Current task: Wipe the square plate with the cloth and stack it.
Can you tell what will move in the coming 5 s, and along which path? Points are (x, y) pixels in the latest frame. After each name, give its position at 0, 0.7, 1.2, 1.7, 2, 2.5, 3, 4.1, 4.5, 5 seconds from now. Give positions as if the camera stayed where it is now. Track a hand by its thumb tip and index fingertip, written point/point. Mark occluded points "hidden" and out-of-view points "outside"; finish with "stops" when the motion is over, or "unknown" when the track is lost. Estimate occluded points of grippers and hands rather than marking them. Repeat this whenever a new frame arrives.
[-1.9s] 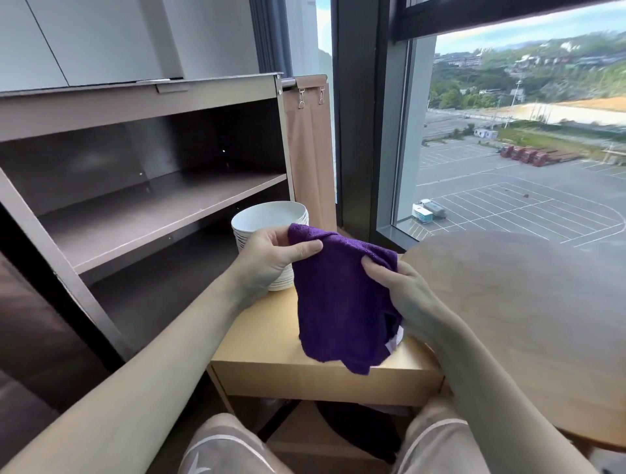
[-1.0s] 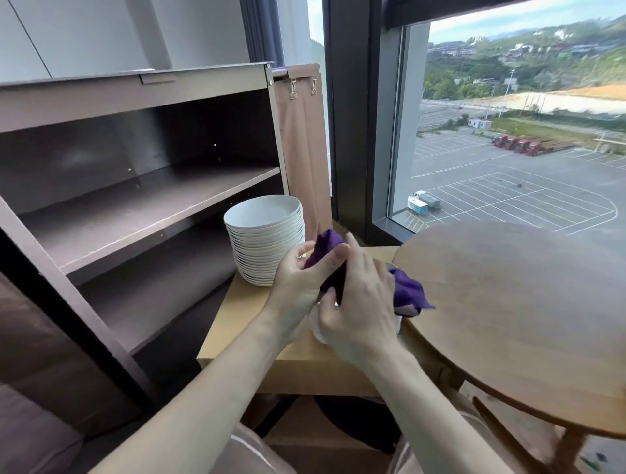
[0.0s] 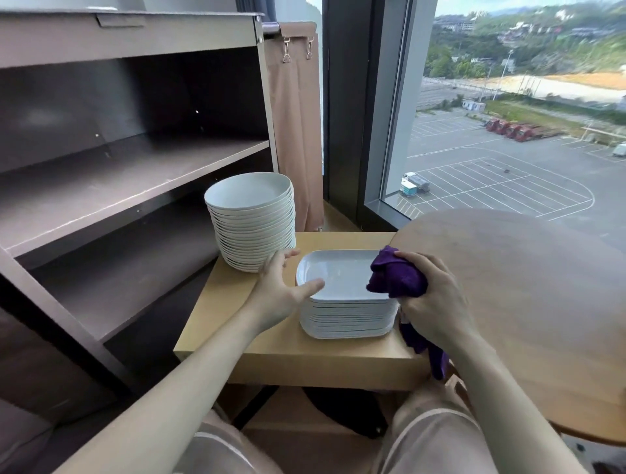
purple cloth: (399, 279) (372, 262) (314, 269) (326, 285) (385, 277) (411, 271) (371, 276) (403, 285) (401, 307) (408, 275)
left hand: (322, 281)/(301, 252) (334, 306)/(312, 249) (335, 310)/(313, 257) (332, 313)/(310, 251) (332, 313)/(311, 251) (330, 305)/(309, 255) (326, 312)/(310, 257) (332, 306)/(309, 256) stops
right hand: (399, 293)/(395, 250) (362, 268)/(365, 250) (306, 279)/(298, 259) (319, 293)/(316, 283) (380, 284)/(376, 273) (340, 267)/(348, 255) (302, 278)/(302, 272) (365, 268)/(370, 259) (368, 282)/(379, 277) (345, 270)/(347, 259)

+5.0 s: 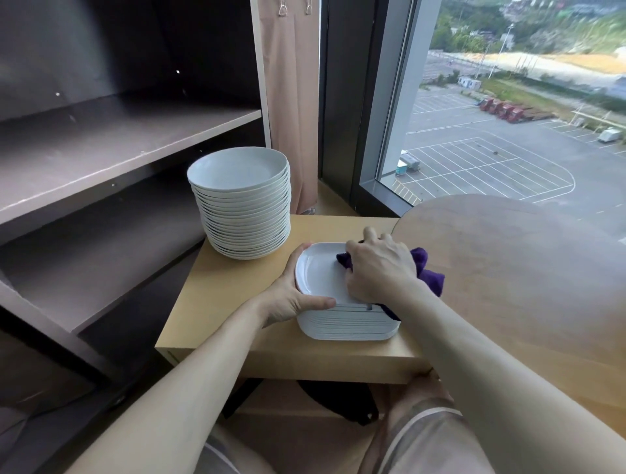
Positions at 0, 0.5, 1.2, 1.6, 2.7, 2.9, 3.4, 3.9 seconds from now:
purple cloth: (419, 272) (385, 275) (410, 281) (427, 275) (392, 273) (400, 282) (397, 285) (396, 285)
white rounded rectangular plate: (349, 274) (349, 274) (349, 274) (349, 274) (358, 267) (356, 262) (352, 259) (228, 270)
left hand: (334, 307)/(312, 245) (331, 308)/(310, 239) (339, 304)/(309, 241) (337, 302)/(308, 241) (335, 299)/(314, 244) (330, 293)/(306, 237) (298, 260)/(304, 233) (175, 298)/(171, 277)
right hand: (348, 264)/(350, 250) (317, 282)/(305, 281) (373, 260)/(371, 253) (361, 262)/(365, 254) (381, 281)/(386, 268) (388, 286)/(395, 262) (385, 296)/(396, 268) (386, 293)/(396, 267)

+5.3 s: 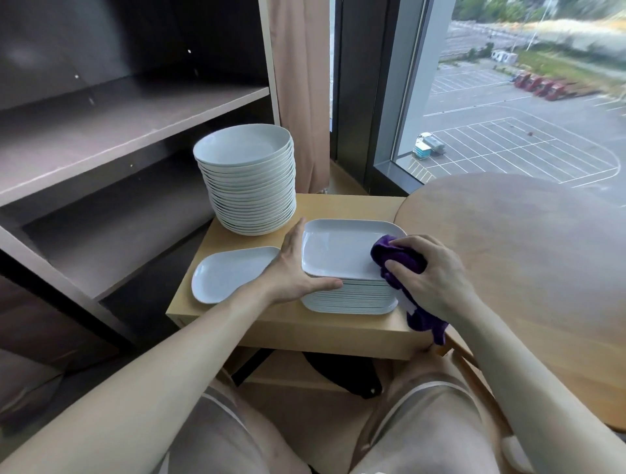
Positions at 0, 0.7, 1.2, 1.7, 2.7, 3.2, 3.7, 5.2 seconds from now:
purple cloth: (399, 264) (322, 255) (386, 247) (403, 262) (377, 243) (444, 245) (410, 253) (387, 271)
left hand: (341, 284)/(304, 217) (323, 281)/(302, 223) (323, 276)/(307, 226) (324, 278)/(306, 226) (311, 260)/(312, 224) (309, 266)/(305, 224) (308, 250)/(303, 221) (300, 252)/(303, 223)
right hand: (390, 261)/(388, 245) (313, 262)/(304, 259) (318, 230)/(318, 223) (388, 261)/(376, 256) (312, 239)/(314, 224) (386, 247)/(384, 233) (349, 262)/(340, 246) (365, 263)/(349, 256)

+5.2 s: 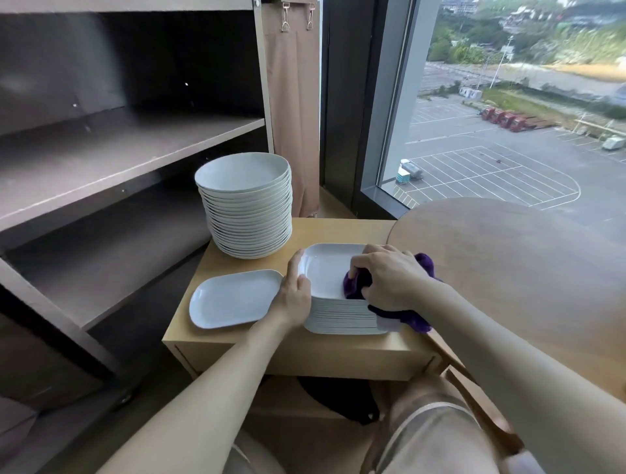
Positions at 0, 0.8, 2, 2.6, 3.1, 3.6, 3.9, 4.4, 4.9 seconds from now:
purple cloth: (386, 291) (389, 263) (373, 276) (409, 276) (426, 316) (428, 327) (424, 322) (392, 313) (370, 330)
white rounded rectangular plate: (350, 271) (350, 271) (350, 271) (350, 271) (355, 271) (357, 269) (356, 265) (263, 260) (237, 296)
left hand: (300, 275)/(302, 247) (303, 273)/(305, 247) (308, 265)/(304, 247) (304, 276)/(301, 248) (302, 273)/(300, 256) (298, 260)/(300, 270) (293, 253)/(296, 268) (203, 276)/(216, 279) (183, 306)/(186, 305)
right hand: (365, 284)/(350, 278) (333, 281)/(327, 250) (307, 263)/(306, 253) (359, 268)/(365, 254) (412, 295)/(415, 275) (411, 294)/(418, 273) (409, 295)/(412, 277) (384, 309)/(385, 279) (361, 330)/(360, 296)

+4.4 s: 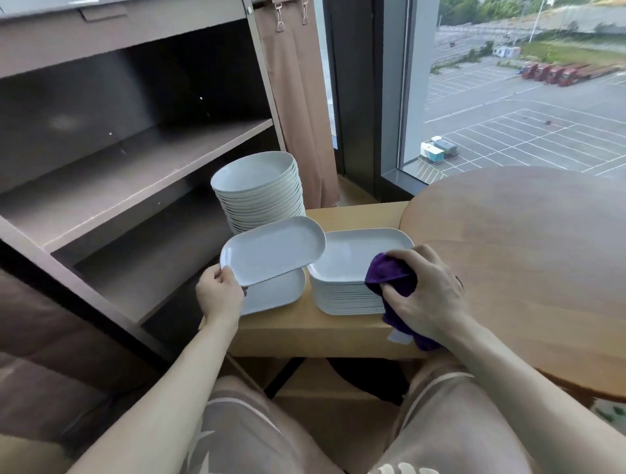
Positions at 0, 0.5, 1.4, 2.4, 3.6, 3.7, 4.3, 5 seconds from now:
purple cloth: (394, 288) (374, 305) (396, 254) (368, 260) (400, 271) (387, 272) (382, 258) (418, 251)
white rounded rectangular plate: (273, 250) (258, 284) stops
left hand: (223, 269)/(235, 271) (210, 298)/(214, 297) (288, 296)/(280, 264) (298, 317)/(307, 259) (311, 321)/(317, 268) (313, 322)/(318, 268) (321, 325)/(317, 266) (307, 327)/(321, 271)
right hand: (385, 285)/(386, 256) (364, 306)/(363, 274) (383, 251)/(380, 230) (317, 262)/(312, 252) (376, 267)/(370, 263) (359, 270)/(354, 265) (316, 262)/(320, 248) (380, 250)/(385, 236)

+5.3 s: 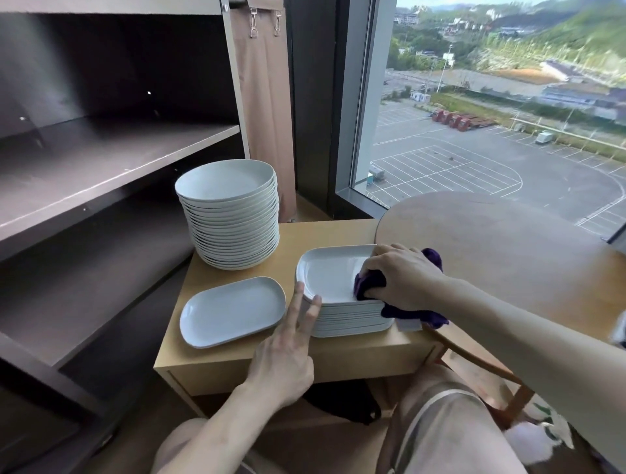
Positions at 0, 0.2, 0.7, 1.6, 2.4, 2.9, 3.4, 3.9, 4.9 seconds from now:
purple cloth: (391, 291) (369, 292) (374, 270) (383, 286) (374, 270) (421, 271) (393, 292) (397, 315) (390, 344)
white rounded rectangular plate: (345, 274) (345, 274) (345, 274) (345, 274) (345, 274) (345, 274) (345, 274) (351, 271) (303, 291)
left hand: (299, 352)/(316, 289) (302, 350)/(319, 292) (307, 345)/(320, 290) (314, 332)/(311, 283) (318, 309)/(311, 285) (322, 299)/(305, 302) (321, 303)/(303, 303) (323, 303)/(303, 303) (266, 336)/(249, 326)
right hand: (361, 288)/(360, 277) (327, 288)/(326, 279) (312, 262)/(314, 245) (355, 285)/(351, 264) (309, 260)/(317, 245) (370, 259)/(370, 247) (352, 282)/(350, 268) (381, 303)/(381, 285) (374, 333)/(368, 312)

